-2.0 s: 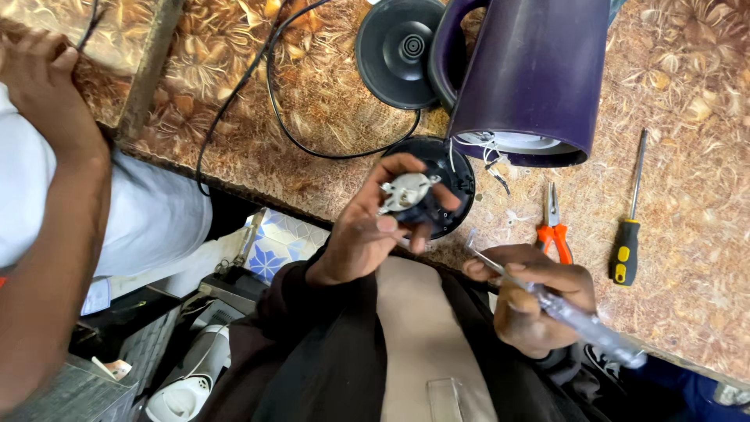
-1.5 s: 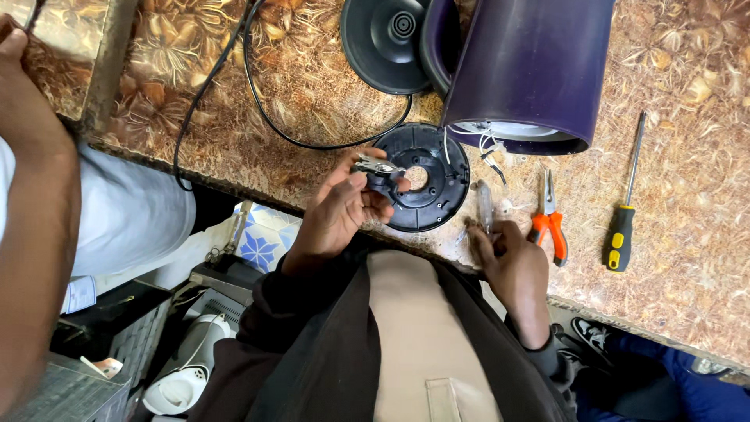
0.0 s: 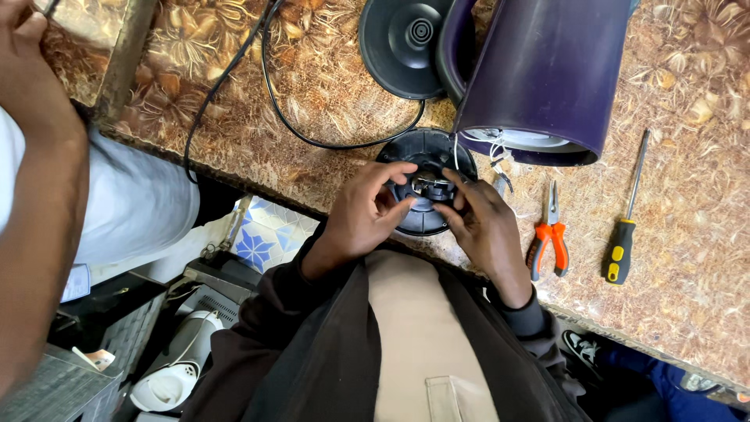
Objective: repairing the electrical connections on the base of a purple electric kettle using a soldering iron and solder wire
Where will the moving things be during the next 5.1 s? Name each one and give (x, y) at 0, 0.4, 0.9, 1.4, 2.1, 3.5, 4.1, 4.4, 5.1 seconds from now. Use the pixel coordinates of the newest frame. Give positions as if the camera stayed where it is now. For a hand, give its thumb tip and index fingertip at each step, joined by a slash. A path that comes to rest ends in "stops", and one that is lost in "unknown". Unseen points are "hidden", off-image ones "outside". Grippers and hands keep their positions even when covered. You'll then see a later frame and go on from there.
black and metal kettle thermostat connector: (429, 188) (428, 187) (427, 189) (432, 185) (440, 186) (443, 178) stops
soldering iron: hidden hidden hidden hidden hidden hidden outside outside (398, 93)
left hand: (408, 199)/(410, 165) (411, 197)/(417, 161) (418, 195)/(425, 168) (413, 184)/(422, 162) (404, 176)/(407, 150) outside outside outside (399, 250)/(403, 227)
right hand: (439, 208)/(447, 172) (441, 204)/(447, 171) (436, 208)/(440, 178) (436, 195)/(447, 163) (438, 213)/(460, 172) (525, 228)/(523, 215) (519, 225)/(522, 209) (503, 231)/(512, 208) (416, 210)/(432, 169)

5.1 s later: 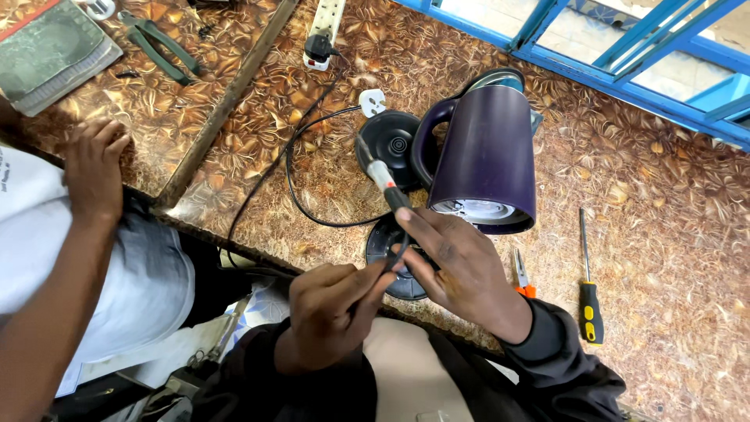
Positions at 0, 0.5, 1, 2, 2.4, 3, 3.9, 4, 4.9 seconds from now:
soldering iron: (382, 178) (433, 224) (503, 255) (524, 237) (508, 265) (504, 321) (394, 244) (395, 244) (374, 259)
left hand: (387, 274)/(389, 259) (448, 329)/(465, 323) (442, 331)/(456, 323) (407, 296)/(422, 299) (402, 290)/(418, 294) (400, 288)/(415, 289) (400, 289)/(408, 286) (399, 287)/(410, 287) (393, 289)/(397, 270)
right hand: (399, 256)/(404, 217) (433, 272)/(440, 247) (538, 289)/(527, 270) (556, 230)/(534, 232) (545, 286)/(532, 267) (502, 335)/(516, 310) (415, 299)/(392, 262) (417, 296)/(392, 263) (400, 315)/(389, 267)

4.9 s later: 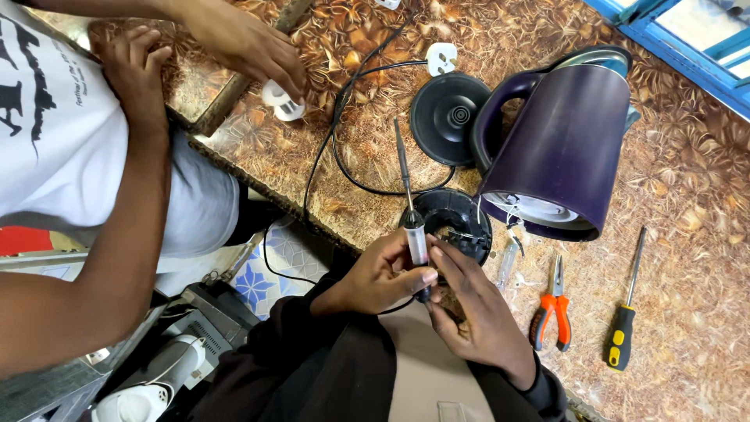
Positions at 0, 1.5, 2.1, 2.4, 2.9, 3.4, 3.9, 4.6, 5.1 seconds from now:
soldering iron: (416, 239) (435, 258) (532, 271) (518, 254) (533, 273) (534, 275) (535, 274) (605, 304) (630, 331)
white solder wire spool: (282, 101) (282, 101) (286, 98) (318, 174) (351, 245) (362, 251) (354, 246) (404, 221) (433, 234)
left hand: (432, 277)/(438, 257) (450, 283)/(463, 247) (304, 108)/(270, 87) (356, 164)/(344, 158) (409, 223)/(405, 229) (425, 228)/(417, 231) (413, 223)/(409, 229) (428, 236)/(421, 232) (450, 249)/(444, 241)
right hand: (430, 302)/(432, 252) (444, 293)/(450, 255) (554, 301)/(549, 275) (546, 279)/(538, 264) (560, 287)/(540, 274) (562, 291)/(541, 277) (563, 289)/(542, 275) (642, 382)/(628, 348) (583, 355)/(627, 374)

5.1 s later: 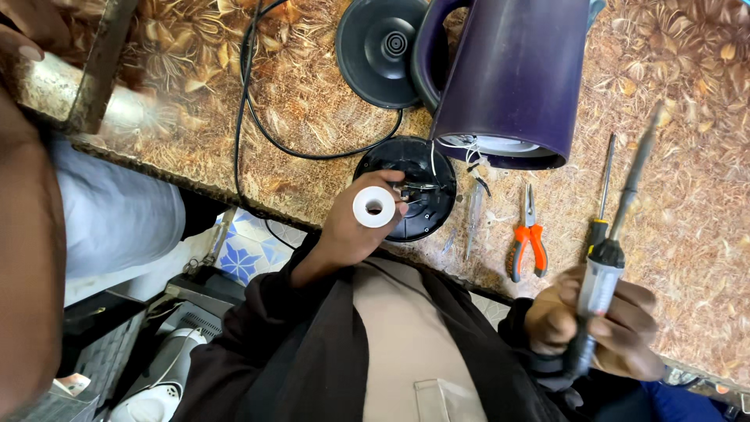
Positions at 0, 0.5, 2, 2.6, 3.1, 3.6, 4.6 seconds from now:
black and metal kettle thermostat connector: (420, 191) (424, 192) (442, 210) (437, 205) (456, 222) (465, 225) (459, 216)
soldering iron: (601, 277) (612, 286) (510, 226) (501, 199) (515, 219) (524, 217) (521, 208)
white solder wire spool: (374, 207) (386, 189) (380, 259) (383, 240) (389, 224) (405, 209) (396, 230)
left hand: (406, 208)/(397, 201) (416, 199)/(417, 191) (425, 234)/(411, 238) (423, 211)/(406, 219) (431, 230)/(418, 234) (439, 228)/(429, 228) (433, 233)/(427, 233)
right hand: (554, 312)/(601, 322) (618, 338)/(627, 319) (439, 238)/(450, 242) (443, 227)/(459, 219) (468, 249)/(476, 249) (482, 254)/(490, 258) (480, 261)/(487, 238)

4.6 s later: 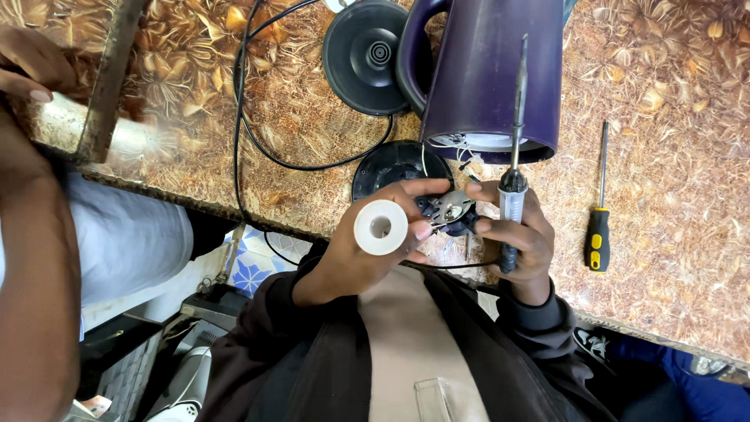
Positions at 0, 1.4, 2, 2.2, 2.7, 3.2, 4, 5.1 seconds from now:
black and metal kettle thermostat connector: (452, 213) (447, 217) (437, 216) (437, 216) (442, 214) (442, 209) (436, 202) (419, 185)
soldering iron: (512, 200) (505, 216) (492, 213) (495, 205) (502, 204) (501, 191) (500, 188) (599, 269)
white solder wire spool: (381, 227) (370, 225) (376, 231) (373, 234) (374, 234) (379, 225) (377, 223) (363, 219)
left hand: (425, 231)/(420, 231) (419, 240)/(416, 234) (418, 231)/(411, 227) (414, 230)/(406, 225) (419, 228)/(408, 223) (420, 227)/(415, 224) (418, 223)/(410, 217) (407, 216)/(393, 209)
right hand: (477, 256)/(482, 233) (460, 246)/(471, 236) (457, 252)/(456, 237) (459, 262)/(458, 234) (450, 239)/(460, 228) (452, 227)/(465, 217) (452, 229)/(465, 214) (615, 349)/(617, 279)

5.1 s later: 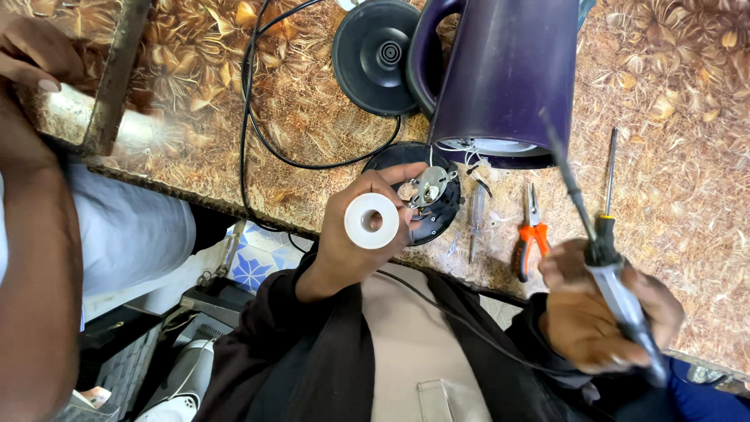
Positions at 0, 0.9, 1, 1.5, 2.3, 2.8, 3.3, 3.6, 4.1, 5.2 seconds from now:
black and metal kettle thermostat connector: (430, 188) (441, 187) (442, 187) (441, 189) (441, 190) (440, 192) (441, 197) (443, 201) (456, 236) (474, 225)
soldering iron: (611, 279) (570, 253) (571, 251) (567, 251) (564, 257) (563, 261) (570, 284) (615, 338) (527, 207) (551, 200)
white solder wire spool: (371, 220) (383, 215) (384, 214) (382, 217) (379, 217) (371, 220) (367, 226) (364, 230) (368, 259) (356, 235)
left hand: (416, 218)/(403, 211) (426, 215)/(410, 207) (426, 216)/(411, 208) (425, 220)/(410, 211) (424, 216)/(408, 210) (418, 217)/(408, 213) (412, 221)/(404, 217) (409, 226)/(404, 222) (420, 257)/(419, 246) (402, 238)/(398, 229)
right hand: (624, 361)/(629, 290) (632, 299)/(577, 240) (630, 289)/(575, 235) (623, 288)/(567, 233) (619, 292)/(564, 245) (619, 291)/(567, 246) (636, 336)/(586, 275) (690, 419)/(631, 336) (453, 285)/(493, 240) (458, 262)/(516, 230)

